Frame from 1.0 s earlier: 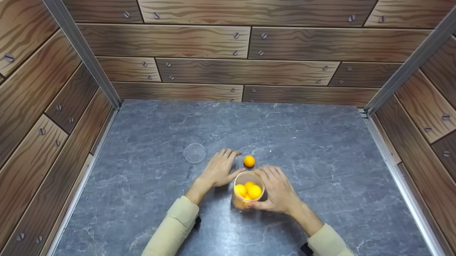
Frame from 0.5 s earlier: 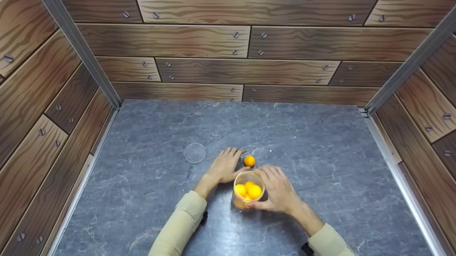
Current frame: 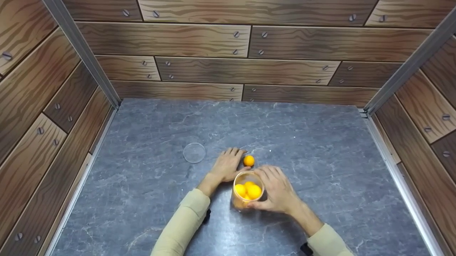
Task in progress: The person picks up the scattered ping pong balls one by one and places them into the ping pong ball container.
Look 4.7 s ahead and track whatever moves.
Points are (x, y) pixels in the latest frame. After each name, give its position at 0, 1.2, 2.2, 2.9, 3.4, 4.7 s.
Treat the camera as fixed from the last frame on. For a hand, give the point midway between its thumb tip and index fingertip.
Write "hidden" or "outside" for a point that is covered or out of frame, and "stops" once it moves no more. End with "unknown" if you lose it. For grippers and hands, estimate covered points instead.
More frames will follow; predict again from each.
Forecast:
orange ping pong ball: (249, 161) (249, 161) (244, 161) (239, 162) (237, 164) (238, 166)
left hand: (254, 161) (257, 162) (252, 163) (247, 164) (246, 167) (246, 169)

